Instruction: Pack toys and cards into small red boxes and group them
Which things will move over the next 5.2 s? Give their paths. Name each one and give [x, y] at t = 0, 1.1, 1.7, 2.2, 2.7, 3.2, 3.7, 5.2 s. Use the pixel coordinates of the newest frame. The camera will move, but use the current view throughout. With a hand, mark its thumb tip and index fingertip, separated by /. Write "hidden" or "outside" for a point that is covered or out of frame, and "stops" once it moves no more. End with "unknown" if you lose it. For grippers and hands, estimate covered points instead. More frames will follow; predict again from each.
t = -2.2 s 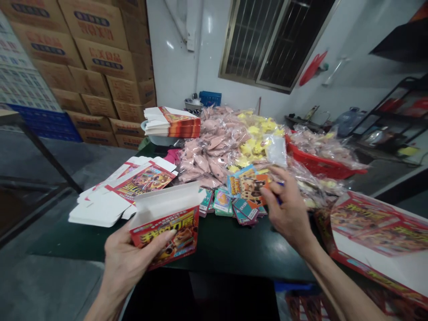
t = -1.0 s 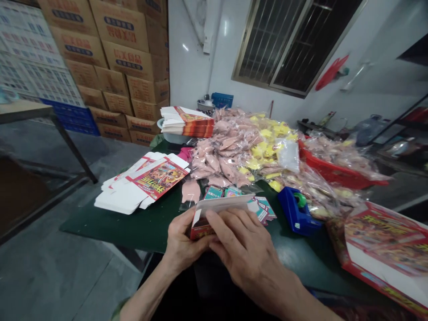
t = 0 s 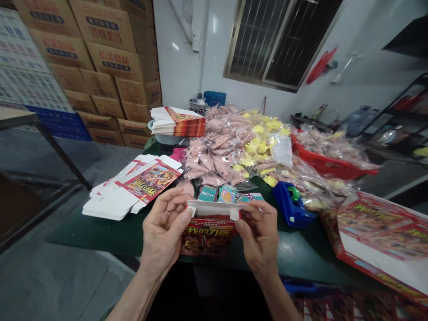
small red printed box: [209, 232] [209, 238] [210, 234] [212, 220] [213, 218] [210, 218] [216, 217] [216, 221]
left hand: [192, 209]/[186, 195] [193, 228]/[193, 224] [206, 238]/[201, 226] [213, 220]/[212, 208] [213, 220]/[212, 208] [213, 219]/[212, 207] [213, 217]/[210, 206] [214, 222]/[225, 213]
right hand: [240, 219]/[244, 204] [233, 242]/[223, 233] [239, 238]/[249, 212] [307, 200]/[308, 205] [304, 198]/[304, 199] [307, 213]/[306, 212] [277, 231]/[275, 242] [246, 244]/[246, 230]

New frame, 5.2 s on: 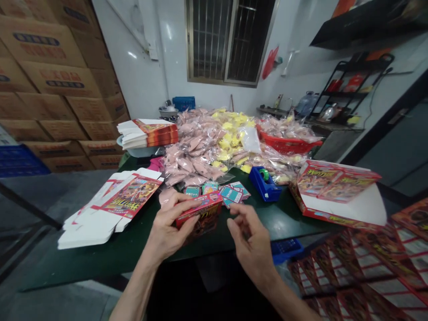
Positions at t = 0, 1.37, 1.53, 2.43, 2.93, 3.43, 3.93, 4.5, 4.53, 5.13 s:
small red printed box: [201, 216] [378, 174] [369, 175] [331, 183] stops
small red printed box: [130, 195] hidden hidden [131, 192] [127, 205] [157, 201] [207, 204] [210, 205] [210, 205] [215, 202]
left hand: [196, 216]/[203, 205] [309, 222]/[330, 210] [304, 225]/[318, 217] [139, 204]/[139, 191] [127, 216]/[114, 200] [156, 213]/[127, 190] [207, 209]/[205, 203] [208, 215]/[188, 190] [208, 213]/[185, 187] [197, 191]/[198, 187]
right hand: [225, 225]/[223, 214] [370, 178]/[363, 175] [352, 180]/[358, 172] unknown

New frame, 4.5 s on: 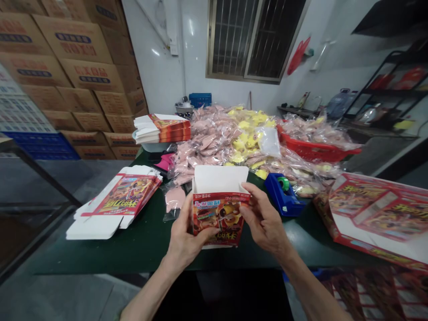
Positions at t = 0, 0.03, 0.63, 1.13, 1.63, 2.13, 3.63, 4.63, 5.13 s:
small red printed box: [219, 217] [219, 217] [224, 215] [232, 218] [233, 218] [236, 221] [229, 218] stops
left hand: [215, 226]/[195, 195] [215, 224]/[192, 191] [205, 198]/[206, 194] [214, 198]/[217, 199] [224, 210]/[230, 200] [221, 217]/[236, 208] [223, 216]/[215, 198] [224, 218]/[216, 201] [224, 221]/[241, 211]
right hand: [242, 209]/[243, 187] [242, 210]/[242, 189] [249, 197]/[243, 195] [256, 199]/[251, 197] [257, 208]/[254, 204] [260, 216]/[254, 208] [301, 194]/[299, 193] [238, 214]/[236, 231] [236, 218]/[235, 237]

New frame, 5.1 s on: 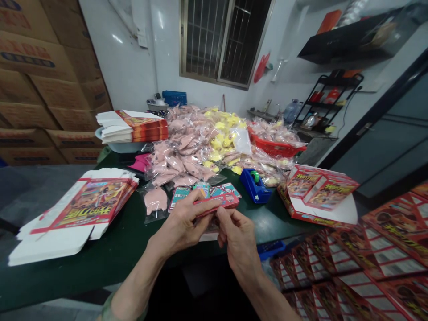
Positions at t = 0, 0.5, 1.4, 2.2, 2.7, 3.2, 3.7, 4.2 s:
small red printed box: [214, 211] [198, 218] [180, 227] [220, 202] [220, 202] [216, 209] [217, 220] [212, 213]
bagged pink and yellow toys: hidden hidden [209, 166] [259, 162] [241, 161] [228, 169] [243, 179] hidden
left hand: [209, 212]/[223, 201] [176, 228]/[174, 213] [186, 240]/[182, 235] [222, 210]/[216, 204] [221, 207]/[218, 202] [219, 209]/[215, 200] [219, 221]/[218, 208] [210, 221]/[205, 208]
right hand: [220, 207]/[220, 224] [228, 214]/[226, 211] [212, 158]/[213, 158] [258, 166]/[258, 169] [238, 163]/[241, 169] [251, 171]/[265, 156] [254, 175]/[257, 174] [238, 193]/[233, 185]

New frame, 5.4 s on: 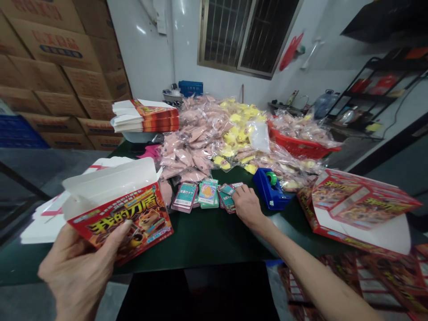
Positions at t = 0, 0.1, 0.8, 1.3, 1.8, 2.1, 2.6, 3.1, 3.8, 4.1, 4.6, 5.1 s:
small red printed box: [124, 223] [118, 223] [83, 237] [71, 246] [91, 245] [117, 241] [203, 235] [212, 237] [207, 236] [206, 224] [208, 227] [205, 232]
bunch of colorful picture cards: [229, 192] [229, 191] [231, 184] [208, 191] [208, 191] [210, 198] [274, 181] [228, 205] hidden hidden hidden hidden
left hand: [130, 224]/[103, 207] [126, 225]/[96, 207] [97, 238]/[57, 224] [79, 245]/[36, 231] [96, 241]/[68, 228] [118, 241]/[96, 229] [198, 238]/[183, 209] [206, 242]/[192, 209] [209, 246]/[190, 206] [199, 231]/[180, 204] [188, 209]/[185, 206] [185, 220]/[188, 218]
right hand: [236, 197]/[234, 200] [232, 197]/[232, 202] [241, 188]/[232, 178] [206, 209]/[211, 200] [208, 198]/[213, 204] [205, 203]/[212, 208] [280, 188]/[290, 161] [272, 210]/[252, 208] [197, 256]/[213, 235] [232, 209]/[243, 186] [238, 211]/[233, 204] [235, 227]/[230, 213]

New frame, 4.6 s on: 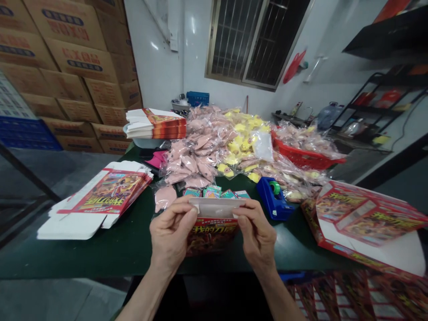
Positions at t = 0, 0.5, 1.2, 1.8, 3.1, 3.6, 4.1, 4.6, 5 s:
small red printed box: [213, 231] [210, 235] [207, 239] [210, 231] [214, 217] [215, 217] [211, 216] [214, 216] [216, 218]
left hand: [194, 212]/[191, 209] [192, 221]/[195, 220] [204, 217]/[203, 223] [201, 227]/[201, 220] [207, 222]/[210, 215] [207, 225]/[210, 218] [206, 220]/[206, 213] [207, 219]/[207, 212] [210, 221]/[205, 206]
right hand: [242, 217]/[237, 209] [239, 232]/[234, 218] [237, 232]/[229, 228] [235, 232]/[227, 224] [293, 197]/[293, 201] [286, 195]/[285, 197] [291, 207]/[289, 206] [279, 220]/[277, 228] [226, 216]/[224, 233]

